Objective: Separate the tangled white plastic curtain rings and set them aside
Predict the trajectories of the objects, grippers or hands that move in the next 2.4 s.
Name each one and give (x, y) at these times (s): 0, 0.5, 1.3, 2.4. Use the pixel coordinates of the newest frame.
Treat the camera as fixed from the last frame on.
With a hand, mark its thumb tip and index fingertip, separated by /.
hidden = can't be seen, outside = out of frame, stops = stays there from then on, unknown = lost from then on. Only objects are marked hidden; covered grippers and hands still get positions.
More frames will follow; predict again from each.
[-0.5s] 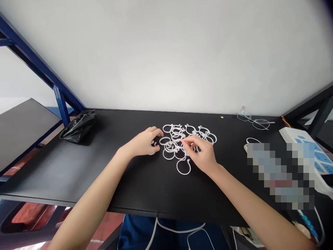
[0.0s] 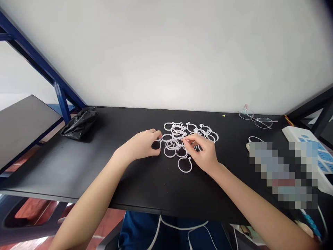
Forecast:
white plastic curtain ring: (156, 144) (178, 147) (174, 154) hidden
left hand: (160, 148)/(160, 143) (179, 159)/(178, 128) (194, 176)/(177, 148) (93, 231)/(85, 244)
right hand: (185, 141)/(183, 143) (191, 150)/(190, 143) (187, 157)/(185, 154) (173, 165)/(170, 170)

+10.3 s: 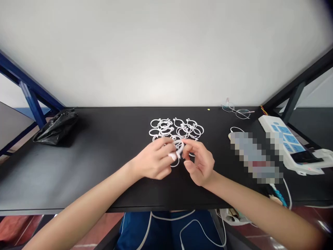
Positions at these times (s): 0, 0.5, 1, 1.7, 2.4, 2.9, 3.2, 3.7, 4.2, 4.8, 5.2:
white plastic curtain ring: (176, 147) (177, 159) (181, 151) (170, 157) (171, 157) (166, 159) (166, 160) (166, 161) (121, 123) (112, 134) (113, 134)
left hand: (170, 159)/(176, 160) (177, 168)/(180, 166) (174, 167)/(182, 168) (182, 170)/(179, 149) (181, 173)/(182, 153) (178, 167)/(172, 162) (178, 168)/(168, 163) (179, 169)/(169, 164) (127, 120)/(125, 127) (122, 132)/(107, 127) (164, 155)/(159, 150)
right hand: (184, 162)/(182, 140) (175, 166)/(177, 150) (187, 158)/(182, 150) (185, 161)/(181, 158) (184, 163)/(182, 167) (181, 164)/(180, 168) (180, 166)/(181, 170) (180, 166)/(182, 173) (185, 161)/(194, 162) (187, 149)/(192, 155) (189, 148)/(192, 157)

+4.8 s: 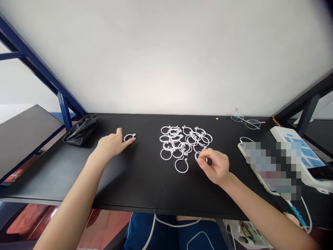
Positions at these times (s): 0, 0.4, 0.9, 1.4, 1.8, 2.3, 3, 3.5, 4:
white plastic curtain ring: (181, 165) (181, 165) (181, 165) (181, 165) (179, 168) (176, 165) (171, 167) (169, 174) (169, 171)
left hand: (136, 137)/(123, 132) (175, 161)/(170, 155) (177, 173)/(178, 170) (174, 169)/(174, 171) (172, 171)/(172, 172) (169, 166)/(170, 169) (181, 186)/(177, 161) (178, 192)/(171, 171) (178, 190)/(172, 170)
right hand: (198, 156)/(202, 162) (200, 155)/(203, 164) (189, 158)/(194, 166) (185, 160)/(191, 167) (179, 174)/(177, 161) (184, 168)/(180, 164) (182, 170)/(179, 169) (180, 176)/(180, 178) (182, 173)/(181, 175)

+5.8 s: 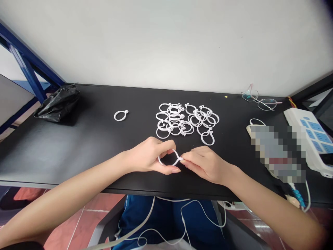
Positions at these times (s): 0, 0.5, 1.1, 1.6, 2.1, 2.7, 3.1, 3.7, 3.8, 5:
white plastic curtain ring: (169, 158) (168, 157) (129, 101) (124, 112) stops
left hand: (179, 171)/(168, 157) (180, 170)/(167, 155) (139, 103)/(133, 101) (134, 114)/(123, 111) (156, 120)/(154, 111) (165, 132)/(165, 133) (165, 132)/(168, 132) (164, 131)/(166, 132) (165, 132)/(167, 132) (178, 147)/(174, 134)
right hand: (183, 161)/(183, 165) (182, 159)/(182, 163) (195, 138)/(191, 141) (195, 135)/(192, 141) (195, 135)/(192, 140) (193, 137)/(191, 142) (193, 137)/(190, 142) (192, 137)/(190, 142) (191, 137)/(188, 138) (186, 143)/(184, 143)

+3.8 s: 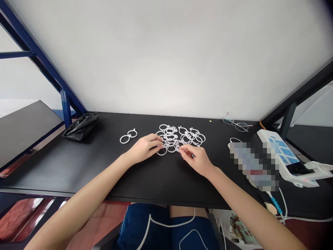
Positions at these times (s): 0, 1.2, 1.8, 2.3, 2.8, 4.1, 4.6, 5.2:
white plastic curtain ring: hidden (170, 150) (168, 151) (168, 149) (169, 150) (161, 143) (160, 144) (150, 136)
left hand: (162, 147)/(163, 148) (171, 158)/(168, 148) (172, 161)/(172, 145) (171, 159)/(171, 145) (171, 158)/(172, 146) (165, 149)/(164, 136) (166, 149)/(164, 136) (154, 136)/(152, 132)
right hand: (181, 151)/(179, 152) (177, 155)/(176, 156) (177, 156)/(174, 155) (177, 154)/(175, 155) (177, 155)/(177, 159) unknown

